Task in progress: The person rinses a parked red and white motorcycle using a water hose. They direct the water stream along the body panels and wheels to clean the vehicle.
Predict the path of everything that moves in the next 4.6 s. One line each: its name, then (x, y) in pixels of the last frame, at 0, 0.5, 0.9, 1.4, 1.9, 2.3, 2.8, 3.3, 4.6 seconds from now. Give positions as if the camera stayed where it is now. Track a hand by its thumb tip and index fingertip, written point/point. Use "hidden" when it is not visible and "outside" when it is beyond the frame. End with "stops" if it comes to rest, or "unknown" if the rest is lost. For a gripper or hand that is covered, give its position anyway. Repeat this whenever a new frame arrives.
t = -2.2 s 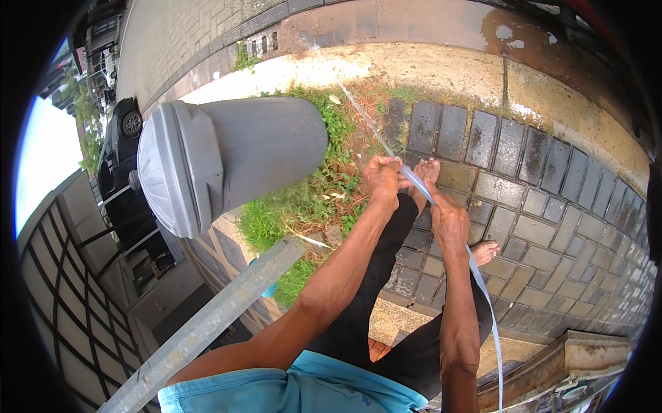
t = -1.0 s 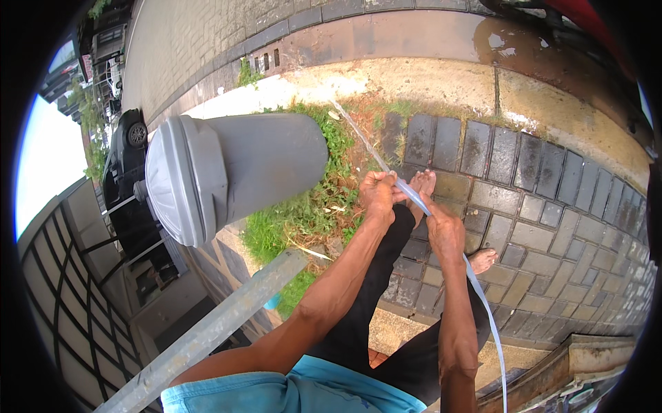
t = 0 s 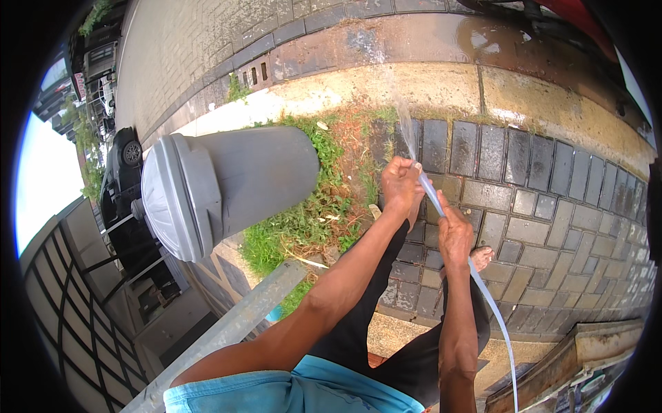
left hand: (418, 166)/(415, 166) (412, 165)/(407, 164) (406, 164)/(401, 165) (401, 163)/(396, 165) (396, 166)/(391, 167) (389, 171)/(385, 172) (386, 172)/(382, 175) stops
right hand: (446, 218)/(443, 192) (445, 214)/(439, 189) (441, 212)/(434, 188) (439, 210)/(431, 185) (436, 211)/(427, 188) (431, 213)/(421, 190) (431, 215)/(420, 191) stops

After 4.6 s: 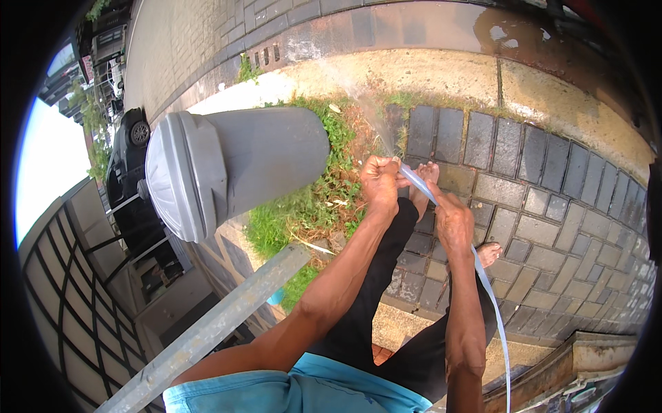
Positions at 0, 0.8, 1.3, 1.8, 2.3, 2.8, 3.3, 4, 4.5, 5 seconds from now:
light blue water hose: (482, 273) (483, 266) (477, 263) (471, 260) (466, 256) (469, 259) (472, 261) (478, 266) (484, 274) (491, 283)
left hand: (396, 160)/(392, 162) (397, 149)/(395, 152) (384, 151)/(382, 154) (372, 152)/(371, 154) (362, 152)/(362, 156) (382, 143)/(381, 145) (402, 131)/(401, 132) (425, 126)/(422, 127) (449, 131)/(446, 131) (477, 139)/(474, 137)
right hand: (442, 208)/(432, 183) (442, 197)/(434, 174) (428, 195)/(421, 174) (422, 197)/(411, 175) (416, 192)/(403, 173) (424, 194)/(415, 169) (434, 185)/(429, 164) (441, 185)/(444, 164) (453, 188)/(461, 170) (471, 207)/(480, 179)

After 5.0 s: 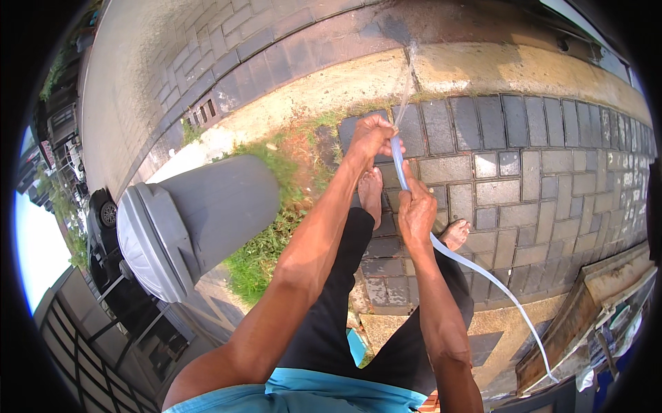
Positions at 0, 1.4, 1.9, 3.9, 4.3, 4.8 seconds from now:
light blue water hose: (457, 257) (493, 261) (496, 263) (513, 272) (511, 279) (502, 275)
left hand: (395, 129)/(392, 128) (462, 122)/(457, 121) (482, 128)/(477, 127) (535, 170)/(536, 166) (533, 178)/(531, 173) (523, 153)/(522, 148)
right hand: (409, 193)/(407, 164) (459, 189)/(465, 160) (469, 194)/(479, 164) (505, 212)/(523, 192) (503, 222)/(523, 202) (498, 210)/(517, 189)

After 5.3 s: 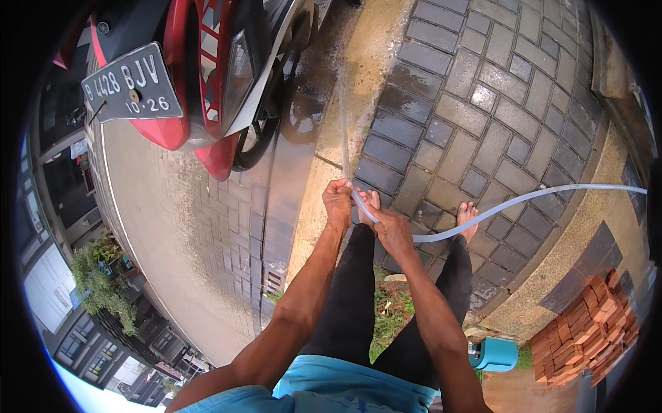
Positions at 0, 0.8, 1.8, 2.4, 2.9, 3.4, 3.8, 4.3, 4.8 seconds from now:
light blue water hose: (445, 235) (428, 227) (409, 218) (408, 207) (412, 202) (416, 197) (424, 195) (419, 189) (406, 166)
left hand: (350, 183)/(347, 181) (342, 180)/(340, 179) (321, 188)/(325, 186) (324, 157)/(325, 157) (330, 144)/(327, 142) (333, 132)/(331, 132) (337, 133)/(336, 131) (338, 121)/(339, 121) (332, 99)/(334, 99)
right hand: (379, 223)/(367, 203) (373, 209)/(359, 197) (354, 202)/(338, 194) (353, 188)/(341, 172) (356, 179)/(345, 163) (358, 171)/(347, 155) (367, 174)/(353, 153) (367, 160)/(358, 143) (359, 134)/(350, 120)

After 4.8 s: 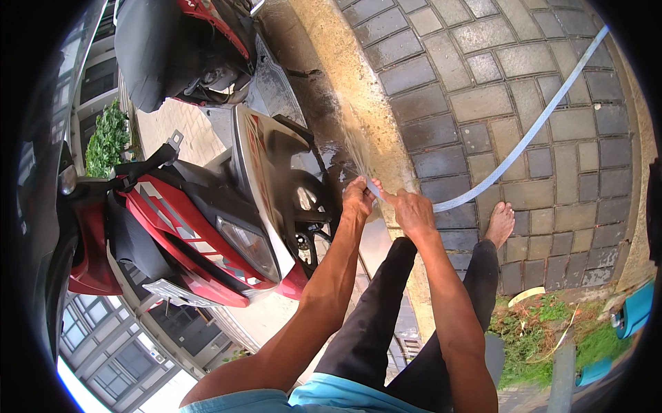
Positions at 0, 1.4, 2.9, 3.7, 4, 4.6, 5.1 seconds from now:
light blue water hose: (465, 197) (446, 184) (448, 181) (437, 172) (435, 167) stops
left hand: (363, 178)/(364, 177) (341, 164)/(347, 164) (364, 192)/(366, 192) (356, 186)/(361, 184) (351, 177)/(354, 176) (347, 171)/(346, 170) (348, 167)/(348, 165)
right hand: (401, 202)/(384, 195) (380, 188)/(367, 179) (394, 193)/(395, 196) (383, 185)/(385, 188) (381, 180)/(382, 182) (378, 176)/(380, 179) (378, 173)/(380, 175)

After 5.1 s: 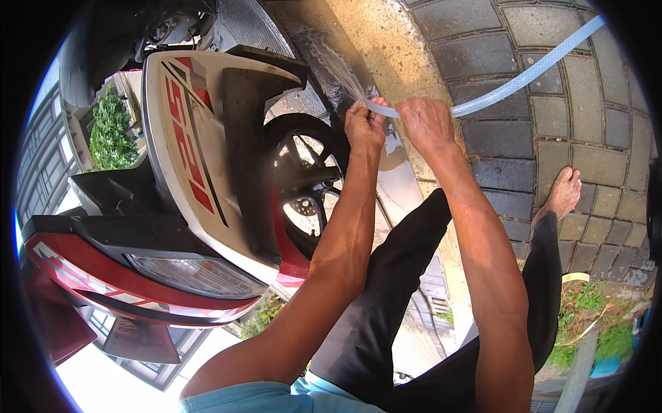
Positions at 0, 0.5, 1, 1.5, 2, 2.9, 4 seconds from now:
light blue water hose: (484, 101) (485, 97) (485, 89) (489, 95) (499, 104) (529, 136) (515, 106)
left hand: (360, 102)/(361, 101) (360, 98)/(360, 96) (353, 86)/(353, 84) (353, 75)/(355, 75) (356, 56)/(356, 56) (398, 73)/(396, 72) (350, 74)/(350, 73)
right hand: (405, 111)/(407, 114) (406, 107)/(408, 111) (400, 96)/(401, 100) (400, 92)/(402, 97) (407, 86)/(405, 85) (449, 117)/(443, 103) (417, 99)/(416, 100)

